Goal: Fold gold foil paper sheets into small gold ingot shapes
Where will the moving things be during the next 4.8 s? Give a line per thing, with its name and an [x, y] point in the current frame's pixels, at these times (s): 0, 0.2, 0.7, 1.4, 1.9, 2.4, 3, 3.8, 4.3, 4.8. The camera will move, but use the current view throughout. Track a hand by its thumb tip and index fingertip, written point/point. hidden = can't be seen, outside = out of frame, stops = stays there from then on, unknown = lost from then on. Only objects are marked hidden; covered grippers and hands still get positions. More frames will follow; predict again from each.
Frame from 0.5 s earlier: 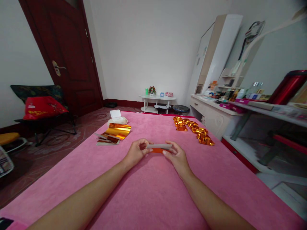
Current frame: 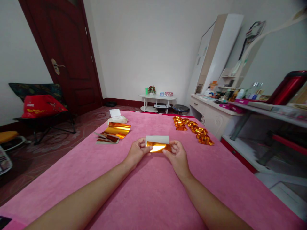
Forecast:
left hand: [155, 147]/[152, 142] [154, 146]/[147, 134] [157, 152]/[155, 140] [153, 144]/[156, 147] [154, 145]/[156, 148] [154, 146]/[156, 147] [155, 147]/[156, 148] [153, 145]/[151, 150] stops
right hand: [165, 150]/[169, 144] [166, 148]/[170, 145] [165, 150]/[167, 142] [167, 147]/[170, 154] [167, 147]/[163, 146] [167, 148]/[167, 150] [167, 147]/[167, 150] [166, 149]/[166, 150] [164, 149]/[164, 152] [165, 150]/[168, 154]

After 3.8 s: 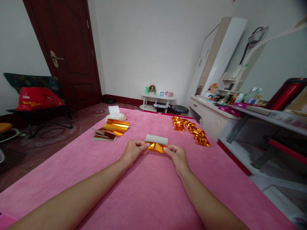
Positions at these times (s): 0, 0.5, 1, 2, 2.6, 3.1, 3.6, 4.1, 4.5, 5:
left hand: [151, 144]/[149, 148] [151, 145]/[147, 149] [151, 144]/[148, 148] [151, 144]/[149, 148] [150, 143]/[150, 146] [149, 144]/[147, 147] [149, 144]/[145, 148] [148, 144]/[144, 148] [148, 144]/[144, 148] [149, 146]/[144, 143]

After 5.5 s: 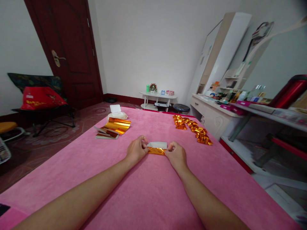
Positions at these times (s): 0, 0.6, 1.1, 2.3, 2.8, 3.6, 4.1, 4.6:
left hand: [148, 149]/[147, 144] [148, 149]/[154, 146] [148, 149]/[150, 148] [153, 152]/[148, 148] [152, 152]/[148, 148] unknown
right hand: [168, 151]/[169, 151] [167, 152]/[164, 149] [166, 152]/[162, 150] [156, 152]/[163, 150] [166, 155]/[162, 152] [167, 154]/[162, 152] [159, 154]/[162, 151] [165, 155]/[162, 153]

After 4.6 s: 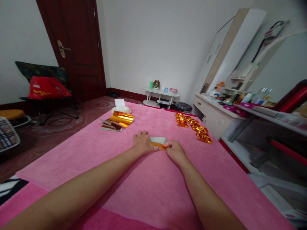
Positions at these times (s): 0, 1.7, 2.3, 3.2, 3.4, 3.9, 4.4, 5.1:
left hand: [159, 148]/[150, 140] [154, 147]/[154, 132] [156, 139]/[155, 139] [155, 139]/[152, 130] [153, 137]/[150, 127] [154, 138]/[151, 124] [155, 141]/[156, 134] [154, 138]/[153, 137]

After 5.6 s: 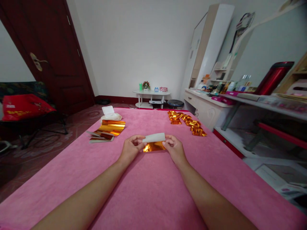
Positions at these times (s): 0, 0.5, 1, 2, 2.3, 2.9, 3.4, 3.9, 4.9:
left hand: [148, 143]/[145, 139] [145, 148]/[146, 142] [152, 151]/[157, 151] [148, 152]/[151, 149] [150, 152]/[151, 150] [141, 154]/[150, 151] [147, 149]/[151, 148] [150, 144]/[149, 136] [148, 141]/[147, 139]
right hand: [163, 142]/[163, 137] [163, 147]/[163, 142] [159, 147]/[156, 148] [165, 150]/[160, 149] [160, 152]/[161, 148] [164, 152]/[161, 151] [163, 144]/[161, 147] [160, 146]/[161, 141] [166, 140]/[165, 136]

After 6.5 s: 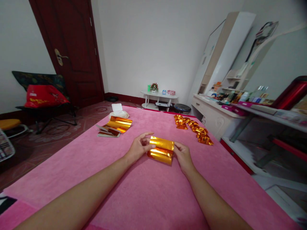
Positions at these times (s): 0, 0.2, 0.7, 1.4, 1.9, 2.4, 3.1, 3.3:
left hand: [156, 147]/[153, 134] [157, 149]/[157, 139] [155, 146]/[156, 142] [156, 148]/[158, 139] [157, 150]/[158, 141] [158, 150]/[159, 140] [156, 146]/[158, 146] [157, 146]/[159, 146]

